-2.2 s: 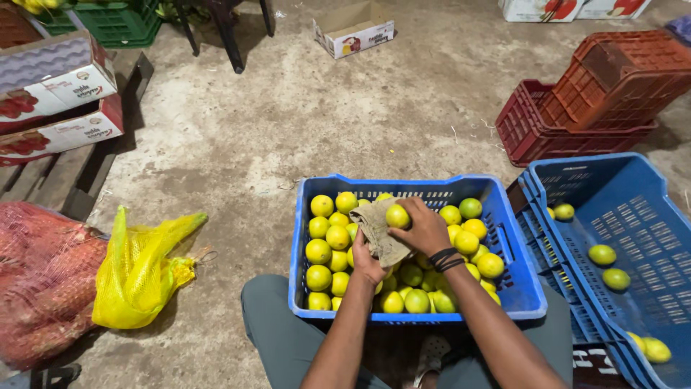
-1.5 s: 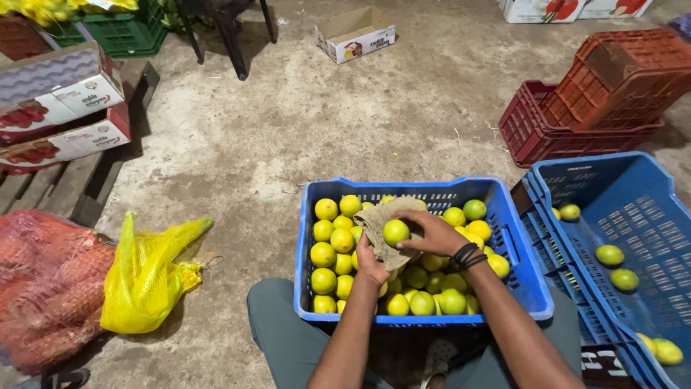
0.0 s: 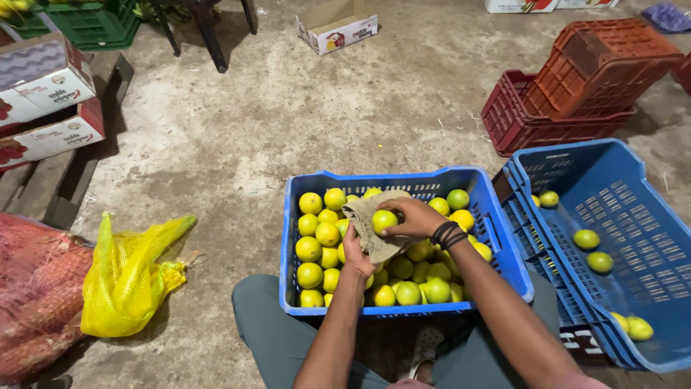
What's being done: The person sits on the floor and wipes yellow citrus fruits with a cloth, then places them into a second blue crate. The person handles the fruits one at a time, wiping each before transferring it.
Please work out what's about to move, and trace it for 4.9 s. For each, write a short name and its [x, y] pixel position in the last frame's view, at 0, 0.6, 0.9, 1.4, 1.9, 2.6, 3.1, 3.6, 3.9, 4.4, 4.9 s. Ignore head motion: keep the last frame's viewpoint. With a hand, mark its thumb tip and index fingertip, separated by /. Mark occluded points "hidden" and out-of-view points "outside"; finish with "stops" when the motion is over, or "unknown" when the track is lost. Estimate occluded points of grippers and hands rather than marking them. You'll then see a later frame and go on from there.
yellow-green citrus fruit: [384, 223] [391, 222] [385, 229] [383, 232] [387, 234] [392, 217] [406, 210] [466, 194] [561, 211] [557, 209] [551, 207]
yellow citrus fruit: [456, 232] [456, 232] [456, 232] [456, 232] [456, 232] [456, 232] [456, 232] [456, 232] [456, 232] [451, 228] [390, 221]
right hand: [384, 235]/[377, 209] [389, 241]/[386, 211] [385, 243]/[381, 218] [385, 249]/[380, 221] [386, 253]/[384, 223] [386, 229]/[400, 204] [398, 223]/[417, 198] [466, 216]/[483, 192] [564, 215]/[571, 216] [446, 242]/[445, 221] [397, 235]/[395, 208]

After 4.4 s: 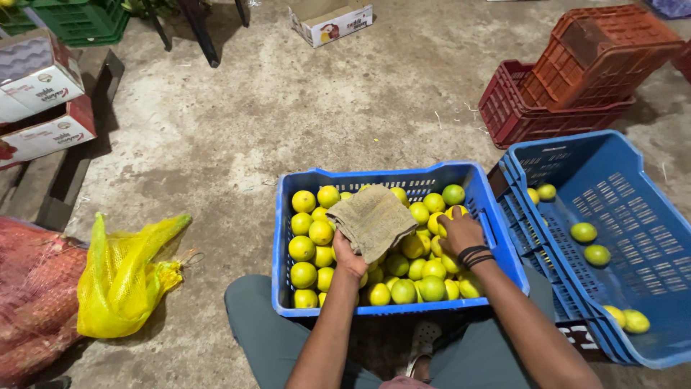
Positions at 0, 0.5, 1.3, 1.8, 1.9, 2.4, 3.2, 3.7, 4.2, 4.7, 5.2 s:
beige wiping cloth: [373, 220] [365, 226] [369, 219] [366, 222] [365, 222] [362, 219] [357, 220] stops
yellow citrus fruit: [446, 227] [380, 223] [378, 229] [379, 219] [376, 222] [370, 221] [371, 215] [372, 220] [370, 227] [372, 219] [371, 218]
left hand: [341, 220]/[363, 207] [350, 219]/[371, 208] [360, 220]/[377, 215] [363, 221]/[377, 218] [361, 224]/[376, 219] [354, 223]/[371, 216] [346, 217]/[363, 206] [344, 219]/[362, 207] stops
right hand: [441, 240]/[441, 219] [390, 235]/[388, 207] [382, 247]/[377, 218] [373, 229]/[381, 206] [370, 232]/[377, 210] [368, 232]/[379, 211] [367, 226]/[377, 204] [363, 235]/[371, 206] [366, 239]/[372, 214] [371, 236]/[374, 208] [370, 230]/[376, 207]

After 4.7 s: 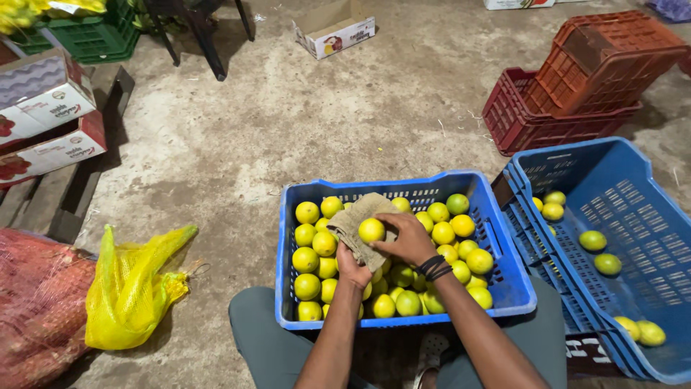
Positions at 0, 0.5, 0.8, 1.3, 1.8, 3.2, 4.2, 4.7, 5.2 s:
left hand: [345, 229]/[362, 216] [342, 229]/[363, 218] [342, 228]/[361, 215] [340, 230]/[364, 218] [339, 230]/[360, 216] [343, 229]/[361, 217] [344, 228]/[364, 216] [340, 229]/[360, 215] [361, 230]/[379, 221]
right hand: [372, 246]/[374, 218] [371, 241]/[377, 217] [371, 230]/[379, 209] [375, 233]/[380, 210] [371, 235]/[375, 211] [366, 237]/[370, 216] [374, 233]/[382, 209] [365, 236]/[374, 210] [372, 219]/[380, 210]

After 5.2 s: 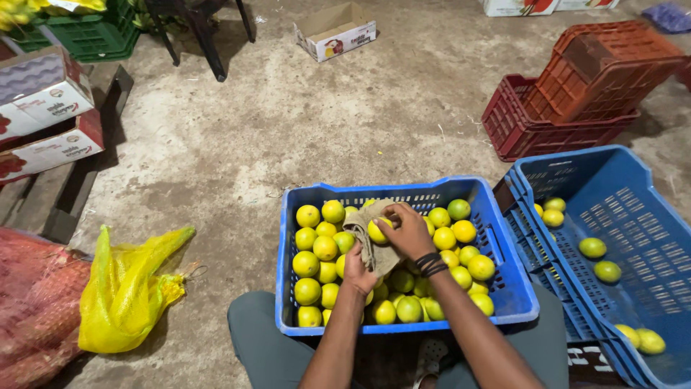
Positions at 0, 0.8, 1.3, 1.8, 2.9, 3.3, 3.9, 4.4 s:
yellow citrus fruit: [379, 229] [376, 246] [378, 234] [376, 234] [563, 238] [544, 224] stops
yellow citrus fruit: [445, 238] [445, 238] [445, 238] [445, 238] [445, 238] [442, 238] [429, 233] [381, 234]
left hand: [362, 235]/[381, 226] [357, 239]/[373, 231] [356, 236]/[376, 228] [357, 236]/[374, 227] [359, 236]/[378, 228] [340, 237]/[358, 223] [343, 234]/[367, 221] [353, 233]/[374, 227]
right hand: [375, 225]/[383, 215] [374, 253]/[366, 229] [379, 246]/[375, 220] [378, 249]/[383, 221] [567, 229]/[582, 226] [430, 245]/[431, 223] [419, 243]/[429, 223] [378, 245]/[380, 222]

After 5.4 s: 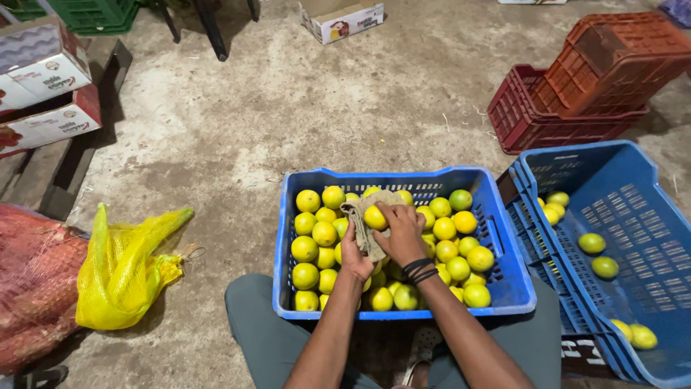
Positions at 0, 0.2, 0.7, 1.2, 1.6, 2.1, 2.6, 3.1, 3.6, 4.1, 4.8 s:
beige wiping cloth: [365, 224] [368, 221] [373, 225] [370, 220] [371, 219] [372, 227] [375, 227] [383, 234] [374, 225] [380, 229] [380, 230]
yellow citrus fruit: [376, 217] [375, 232] [383, 224] [383, 231] [383, 230] [381, 224] [385, 230] [400, 220] [388, 231] [394, 212] [393, 225]
left hand: [350, 219]/[371, 210] [355, 220]/[374, 214] [359, 217]/[373, 214] [357, 222]/[375, 215] [362, 224]/[380, 218] [362, 225]/[381, 218] [367, 224]/[388, 219] stops
right hand: [372, 235]/[374, 205] [377, 246]/[369, 219] [379, 236]/[372, 213] [378, 243]/[376, 215] [377, 232]/[378, 214] [381, 235]/[378, 208] [386, 240]/[386, 217] [394, 231]/[393, 206] [383, 243]/[381, 214] [388, 227]/[390, 198] [391, 238]/[395, 209]

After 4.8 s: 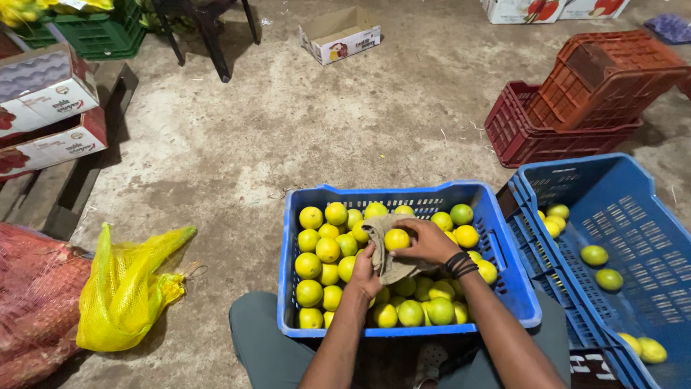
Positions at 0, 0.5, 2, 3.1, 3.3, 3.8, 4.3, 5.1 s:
yellow citrus fruit: [396, 240] [402, 241] [402, 235] [398, 272] [409, 240] [406, 235] [402, 234] [393, 230]
right hand: [394, 253]/[397, 225] [399, 255]/[400, 226] [391, 249]/[401, 222] [397, 286]/[389, 261] [406, 258]/[404, 231] [406, 254]/[405, 227] [395, 251]/[396, 223] [389, 246]/[394, 216]

